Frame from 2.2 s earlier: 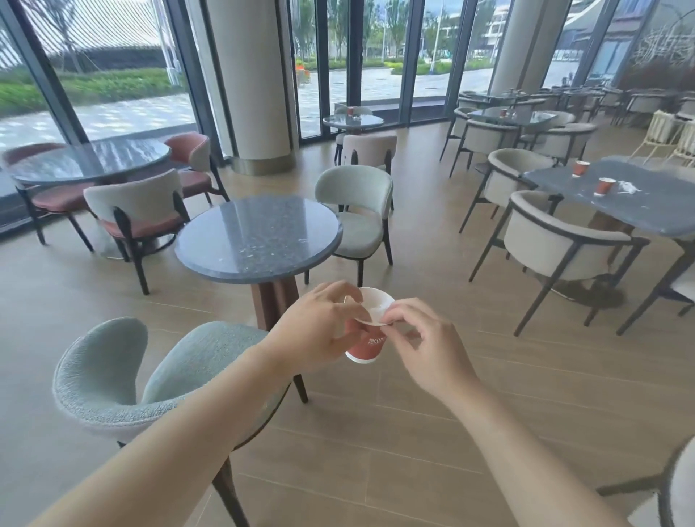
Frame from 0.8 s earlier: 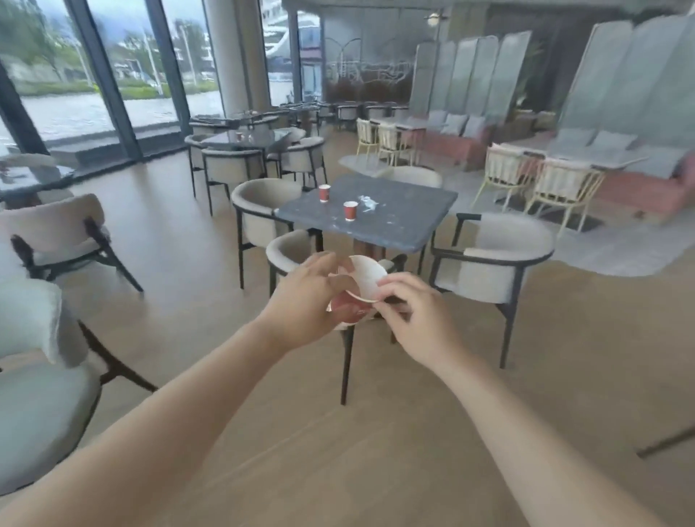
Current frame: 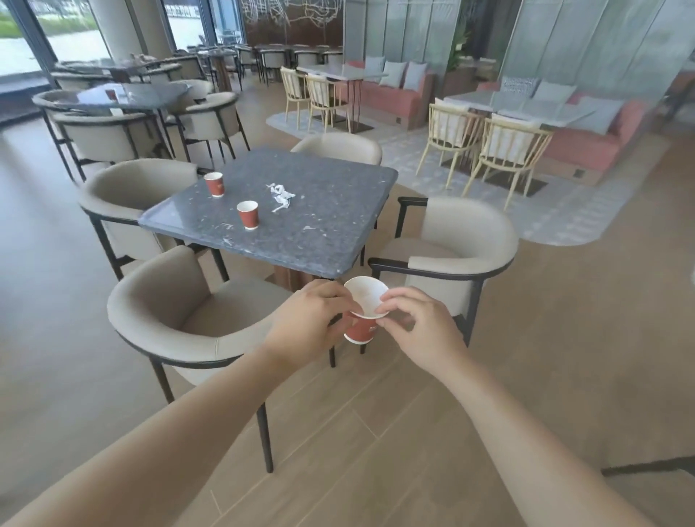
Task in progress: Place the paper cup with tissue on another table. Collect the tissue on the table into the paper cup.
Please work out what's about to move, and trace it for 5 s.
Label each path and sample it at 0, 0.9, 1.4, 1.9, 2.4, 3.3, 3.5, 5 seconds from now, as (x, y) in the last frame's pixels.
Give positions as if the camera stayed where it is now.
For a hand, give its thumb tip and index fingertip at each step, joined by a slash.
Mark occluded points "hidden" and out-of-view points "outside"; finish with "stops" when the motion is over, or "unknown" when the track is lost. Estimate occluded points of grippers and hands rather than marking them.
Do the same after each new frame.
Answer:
red paper cup with tissue: (364, 309) (316, 206) (305, 202) (298, 209) stops
large crumpled white tissue: (282, 199) (282, 199) (282, 199) (282, 199) (282, 199) (283, 197) (281, 195) (302, 199)
left hand: (348, 325)/(356, 318) (310, 207)/(313, 203) (302, 206)/(304, 195) (292, 231)/(287, 224) (291, 223)/(279, 207) (273, 211)/(264, 200) (275, 211)/(262, 202) (266, 199)/(257, 193)
right hand: (378, 319)/(376, 316) (322, 209)/(318, 204) (314, 202)/(311, 204) (306, 207)/(305, 210) (301, 193)/(296, 194) (289, 197)/(292, 199) (286, 190)/(287, 191) (272, 190)/(267, 183)

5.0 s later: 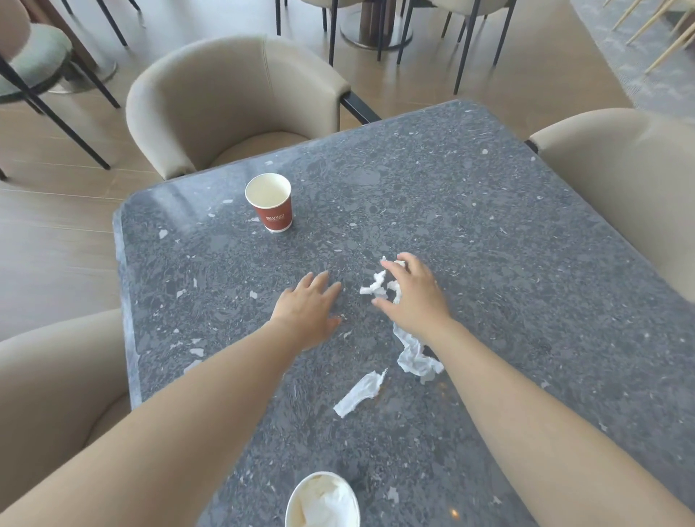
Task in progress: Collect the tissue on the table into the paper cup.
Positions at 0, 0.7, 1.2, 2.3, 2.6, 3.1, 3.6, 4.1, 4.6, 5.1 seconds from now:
large crumpled white tissue: (416, 356) (416, 356) (416, 356) (416, 356) (399, 379) (374, 384) (348, 437) (324, 497) (320, 487) (373, 312)
small twisted white tissue: (380, 286) (388, 317) (349, 435) hidden hidden hidden hidden hidden hidden hidden
left hand: (342, 315)/(339, 276) (345, 331)/(341, 292) (313, 462)/(318, 428) (320, 471)/(328, 429) (351, 408)/(356, 381) (347, 397)/(354, 386) (315, 450)/(322, 435) (299, 526)/(306, 510) (276, 522)/(307, 503) (269, 503)/(312, 468)
right hand: (374, 298)/(382, 263) (389, 320)/(382, 317) (333, 446)/(328, 442) (383, 468)/(364, 461) (403, 407)/(387, 394) (393, 399)/(375, 388) (339, 481)/(329, 463) outside outside/(327, 512) outside/(343, 518)

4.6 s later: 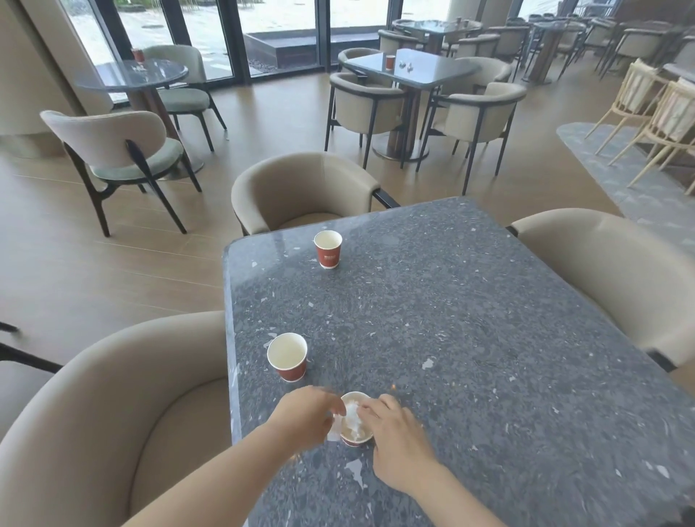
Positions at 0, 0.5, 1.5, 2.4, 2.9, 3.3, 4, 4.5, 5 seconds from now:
red paper cup with tissue: (354, 419) (355, 412) (392, 317) (387, 316) (387, 316) (387, 316) (387, 316) (393, 316) (389, 324)
empty red paper cup: (288, 356) (288, 356) (330, 317) (344, 270) (329, 220) (322, 244) (337, 312) (352, 339) (348, 348)
empty red paper cup: (328, 249) (328, 249) (328, 249) (328, 249) (328, 249) (328, 249) (332, 328) hidden hidden
large crumpled white tissue: (352, 418) (391, 308) stops
left hand: (330, 409)/(347, 407) (327, 397)/(351, 386) (317, 320)/(329, 318) (311, 321)/(306, 288) (312, 332)/(318, 286) (313, 332)/(317, 287) (308, 337)/(303, 307) (351, 353)/(350, 303) (358, 359)/(351, 316)
right hand: (383, 439)/(359, 413) (368, 425)/(368, 423) (394, 326)/(395, 320) (349, 270)/(351, 271) (335, 224)/(333, 223) (322, 254)/(323, 254) (337, 321)/(334, 322) (380, 334)/(379, 323) (389, 331)/(384, 330)

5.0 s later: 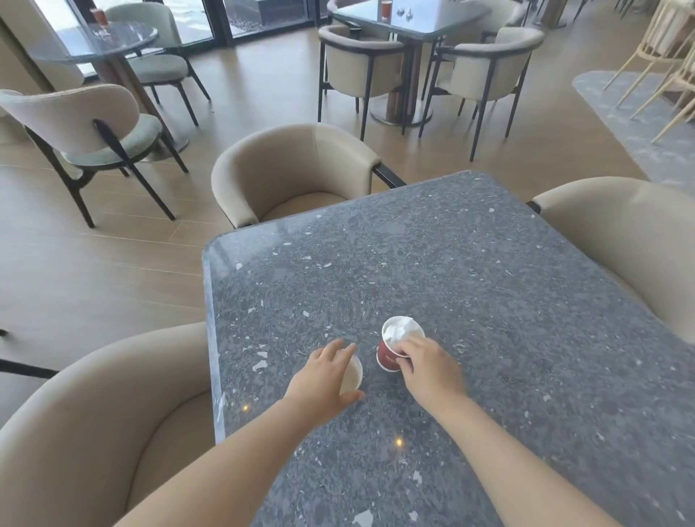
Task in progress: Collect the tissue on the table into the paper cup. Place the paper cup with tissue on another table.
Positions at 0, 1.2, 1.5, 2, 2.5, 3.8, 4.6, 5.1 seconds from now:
red paper cup with tissue: (399, 341) (341, 375) (342, 372) (280, 403) outside hidden outside outside
left hand: (364, 390)/(353, 336) (348, 396)/(339, 344) (346, 390)/(339, 333) (274, 446)/(281, 417) outside unknown
right hand: (400, 354)/(394, 353) (356, 391)/(350, 386) (354, 386)/(353, 381) (289, 433)/(278, 417) outside unknown

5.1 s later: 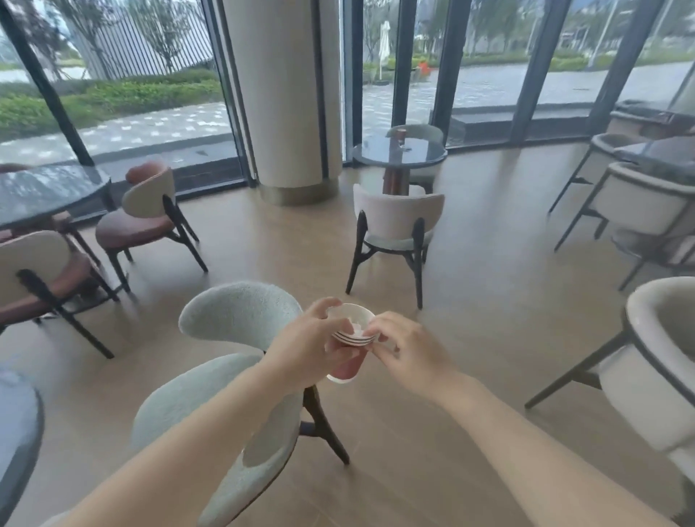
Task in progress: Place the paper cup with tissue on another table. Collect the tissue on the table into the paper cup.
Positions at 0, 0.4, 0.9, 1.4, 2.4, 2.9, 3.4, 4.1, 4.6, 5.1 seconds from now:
red paper cup with tissue: (351, 331) (418, 255) (486, 194) (493, 157) (484, 138) (460, 126) (444, 135) (425, 141) stops
left hand: (357, 351)/(351, 340) (424, 256)/(427, 249) (488, 189)/(493, 184) (495, 154)/(497, 152) (488, 130)/(488, 131) (465, 120)/(465, 120) (449, 128)/(449, 129) (432, 135)/(429, 133) (428, 125)/(425, 126) (453, 126)/(449, 128)
right hand: (369, 343)/(364, 337) (433, 251)/(431, 246) (496, 192)/(494, 189) (502, 153)/(499, 150) (492, 132)/(491, 131) (468, 122)/(467, 121) (452, 129)/(451, 127) (433, 133)/(431, 135) (435, 130)/(433, 129) (457, 127)/(455, 127)

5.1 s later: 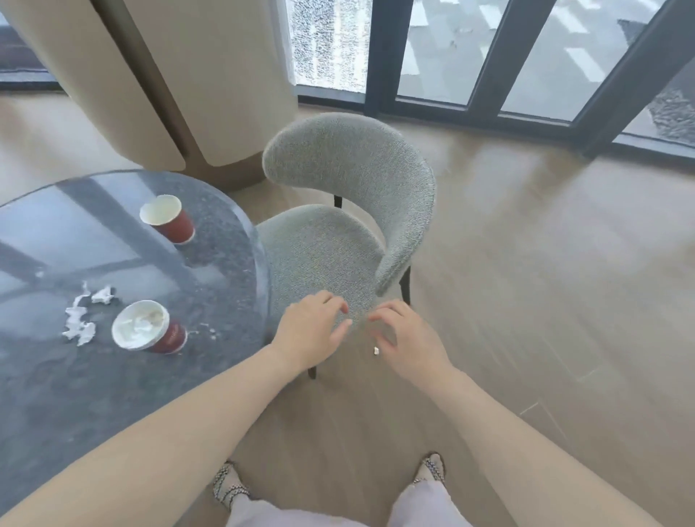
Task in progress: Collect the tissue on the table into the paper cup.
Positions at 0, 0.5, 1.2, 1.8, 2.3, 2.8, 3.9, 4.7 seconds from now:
red paper cup with tissue: (146, 327) (146, 327) (146, 327) (146, 327) (146, 327) (146, 327) (146, 327) (160, 324)
tiny white tissue scrap: (376, 351) (376, 351) (376, 351) (378, 351) (383, 361) (416, 353) (129, 311) hidden
left hand: (352, 316)/(347, 305) (422, 340)/(415, 333) (376, 350)/(373, 349) (358, 368)/(354, 359) (368, 362)/(365, 351) (408, 353)/(407, 338) (104, 320)/(104, 313) (115, 317)/(124, 297)
right hand: (375, 333)/(368, 322) (452, 354)/(448, 345) (393, 356)/(392, 351) (387, 363)/(377, 350) (385, 362)/(380, 359) (416, 358)/(413, 352) (131, 315)/(100, 318) (158, 300)/(141, 305)

